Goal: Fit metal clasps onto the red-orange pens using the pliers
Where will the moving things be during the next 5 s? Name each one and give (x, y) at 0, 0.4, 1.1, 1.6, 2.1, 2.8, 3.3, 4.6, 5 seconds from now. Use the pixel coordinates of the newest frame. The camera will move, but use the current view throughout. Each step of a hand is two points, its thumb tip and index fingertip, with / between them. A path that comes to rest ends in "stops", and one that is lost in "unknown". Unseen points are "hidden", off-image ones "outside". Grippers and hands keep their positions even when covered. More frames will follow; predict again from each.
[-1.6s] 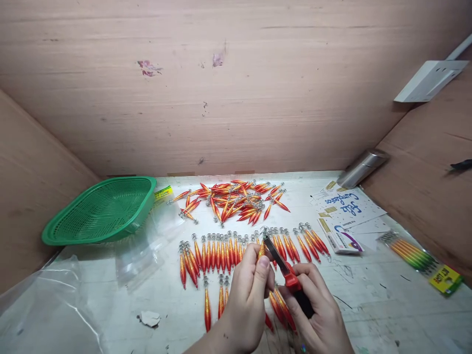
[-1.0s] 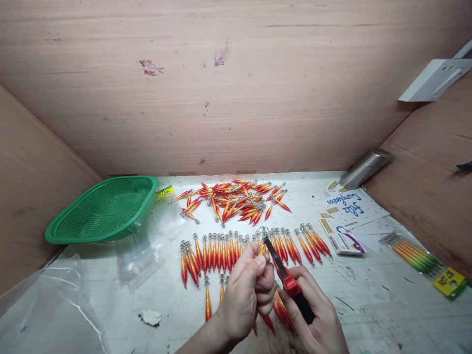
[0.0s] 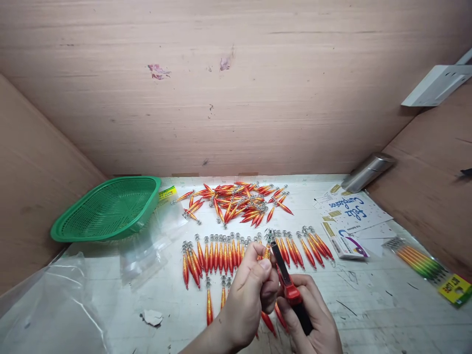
red and black pliers: (292, 294) (326, 293) (426, 318) (426, 318) (426, 318) (426, 318) (426, 318) (302, 297) (304, 304)
red-orange pen-shaped lure: (266, 260) (271, 267) (315, 297) hidden hidden hidden hidden hidden hidden
red-orange pen-shaped lure: hidden hidden hidden hidden hidden (279, 272) (273, 271) (261, 271) (262, 273)
red-orange pen-shaped lure: hidden hidden hidden hidden (288, 200) (290, 271) (285, 275) (274, 273) (275, 273)
left hand: (271, 257)/(270, 266) (274, 257)/(276, 267) (319, 299)/(314, 297) (294, 293)/(297, 294) (291, 207)/(283, 203) (282, 274)/(280, 267) (285, 266)/(287, 269) (279, 266)/(274, 269) (282, 268)/(277, 275)
right hand: (283, 297)/(279, 308) (315, 296)/(314, 298) (322, 307)/(319, 312) (290, 253)/(294, 258) (282, 199)/(283, 196) (291, 277)/(290, 273) (284, 281)/(287, 282) (293, 303)/(286, 308) (294, 305)/(289, 313)

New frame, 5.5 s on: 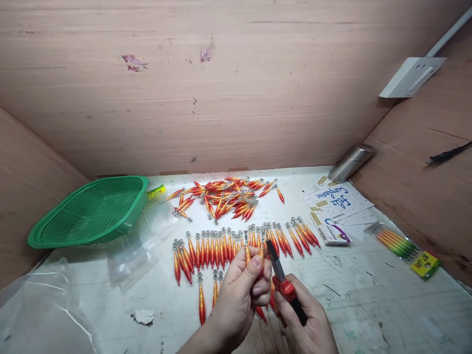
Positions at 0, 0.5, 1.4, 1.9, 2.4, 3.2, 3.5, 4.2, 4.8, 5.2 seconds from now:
red and black pliers: (287, 289) (285, 289) (323, 281) (386, 287) (384, 283) stops
red-orange pen-shaped lure: (248, 259) (247, 262) (246, 266) (295, 287) (292, 287) hidden hidden hidden hidden hidden
red-orange pen-shaped lure: (261, 259) (260, 261) (255, 262) (303, 295) (299, 288) hidden hidden hidden hidden hidden
red-orange pen-shaped lure: (280, 195) (280, 195) (280, 195) (280, 195) (280, 195) (290, 192) (304, 208) (287, 275) (292, 281) (309, 286)
red-orange pen-shaped lure: (267, 190) (267, 190) (267, 190) (267, 190) (267, 190) (271, 189) (272, 217) (266, 265) (268, 275) (266, 273)
left hand: (266, 257)/(260, 265) (265, 257)/(261, 262) (259, 250)/(257, 248) (315, 284)/(302, 278) (304, 300)/(295, 280) (280, 190)/(273, 185) (270, 221)/(272, 218) (271, 273)/(266, 264) (267, 269)/(271, 264) (264, 265)/(269, 261)
right hand: (277, 290)/(274, 305) (277, 291)/(272, 300) (309, 281)/(307, 288) (359, 277)/(365, 282) (301, 291)/(300, 298) (281, 193)/(284, 191) (288, 210)/(292, 219) (281, 277)/(278, 277) (290, 286)/(278, 288) (303, 295)/(310, 297)

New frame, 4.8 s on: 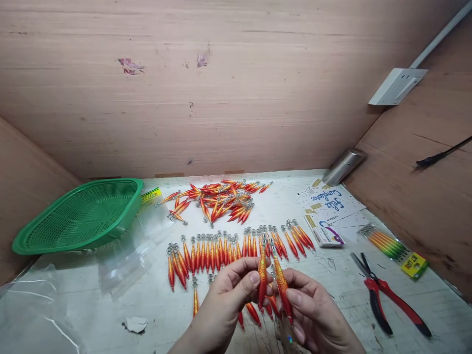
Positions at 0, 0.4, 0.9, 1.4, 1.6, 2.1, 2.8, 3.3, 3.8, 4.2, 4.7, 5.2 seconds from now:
red and black pliers: (376, 284) (376, 284) (376, 284) (376, 276) (305, 289) (277, 288) (278, 289) (277, 288) (275, 290) (274, 288) (273, 283) (272, 287)
red-orange pen-shaped lure: (282, 285) (303, 289) (292, 296) (292, 296) hidden hidden hidden hidden hidden hidden hidden hidden
red-orange pen-shaped lure: (263, 278) (261, 277) (262, 273) (258, 266) (256, 264) (255, 264) (255, 268) (253, 267) (252, 265) (250, 261) (248, 263) (245, 261)
left hand: (262, 273)/(265, 268) (259, 269)/(263, 265) (263, 271)/(261, 265) (261, 267)/(255, 261) (260, 266)/(253, 262) (261, 267)/(252, 262) (260, 268)/(253, 265) (259, 268)/(254, 258) (258, 267)/(258, 260) (257, 263)/(255, 249) (251, 258)/(258, 247) (249, 255)/(250, 266)
right hand: (284, 290)/(272, 292) (298, 297)/(305, 300) (366, 294)/(385, 311) (363, 284)/(365, 292) (303, 297)/(294, 293) (273, 297)/(263, 297) (272, 296)/(262, 298) (274, 299)/(266, 296) (273, 300)/(262, 297) (269, 297)/(262, 292) (268, 295)/(262, 292) (267, 300)/(261, 295)

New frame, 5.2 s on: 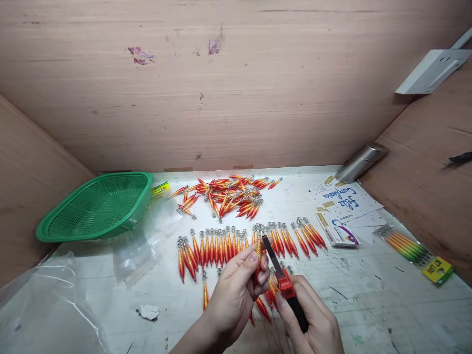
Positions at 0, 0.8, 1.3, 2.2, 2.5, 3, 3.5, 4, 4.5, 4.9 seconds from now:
red and black pliers: (285, 285) (280, 285) (284, 284) (291, 288) (291, 290) (291, 291) (285, 290) (287, 291) (350, 299) (344, 292)
red-orange pen-shaped lure: (259, 259) (254, 258) (256, 258) (260, 263) (259, 264) (248, 262) (252, 264) (253, 262) (199, 294) (197, 311)
left hand: (264, 253)/(264, 264) (265, 256)/(266, 253) (262, 254)/(258, 266) (265, 258)/(251, 270) (265, 259)/(254, 272) (251, 248)/(247, 259) (253, 252)/(251, 262) (256, 253)/(250, 263) (205, 285)/(201, 284) (203, 307)/(197, 309)
right hand: (280, 298)/(274, 293) (275, 296)/(269, 295) (280, 298)/(271, 297) (287, 300)/(284, 306) (286, 300)/(278, 294) (287, 302)/(279, 303) (282, 299)/(278, 305) (283, 301)/(277, 304) (344, 305)/(349, 309) (295, 307)/(303, 318)

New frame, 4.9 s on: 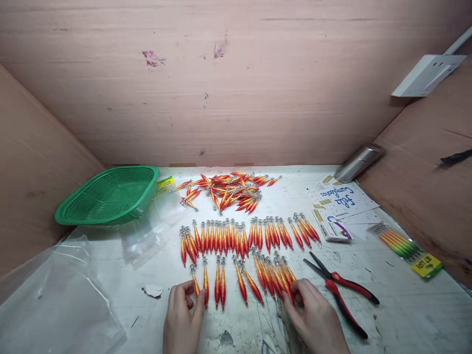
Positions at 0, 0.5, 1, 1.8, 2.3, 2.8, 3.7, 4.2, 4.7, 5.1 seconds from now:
red and black pliers: (334, 282) (334, 282) (334, 282) (334, 282) (334, 282) (334, 282) (333, 281) (330, 280) (274, 266) (272, 271)
red-orange pen-shaped lure: (273, 182) (273, 182) (283, 183) (265, 217) (253, 242) (252, 244) (291, 271) (291, 271) hidden hidden
red-orange pen-shaped lure: hidden hidden (216, 195) (234, 224) (239, 234) (238, 236) (244, 238) (250, 238) stops
left hand: (202, 286)/(196, 289) (223, 206)/(226, 206) (223, 192)/(221, 193) (237, 220)/(243, 215) (245, 233)/(244, 228) (247, 235)/(245, 230) (251, 235)/(248, 236) (254, 241)/(251, 237) stops
right hand: (285, 290)/(292, 301) (272, 189)/(273, 186) (277, 189)/(280, 185) (260, 220)/(267, 224) (254, 253)/(253, 250) (251, 256)/(250, 256) (325, 286)/(337, 284) (321, 288)/(321, 288) (269, 272)/(266, 280) (266, 273)/(262, 283)

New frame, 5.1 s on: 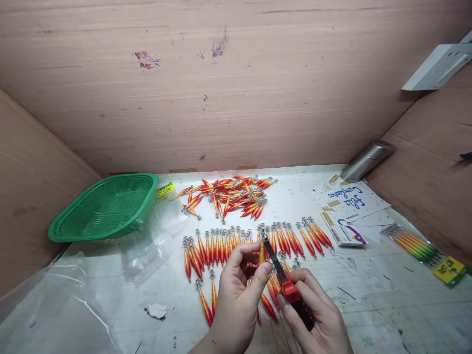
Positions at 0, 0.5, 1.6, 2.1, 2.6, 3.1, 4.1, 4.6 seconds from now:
red and black pliers: (289, 290) (287, 291) (293, 287) (289, 291) (287, 286) (289, 289) (347, 291) (368, 292)
red-orange pen-shaped lure: (262, 259) (261, 260) (264, 260) (266, 261) (263, 256) (265, 261) (268, 262) (272, 266)
left hand: (270, 261)/(261, 250) (268, 265)/(260, 253) (273, 263)/(274, 248) (273, 268)/(265, 257) (270, 260)/(265, 248) (270, 264)/(262, 248) (273, 265)/(267, 249) (280, 270)/(269, 254)
right hand: (282, 293)/(278, 304) (277, 296)/(277, 309) (286, 292)/(287, 309) (283, 294)/(283, 310) (278, 292)/(278, 303) (282, 291)/(283, 308) unknown

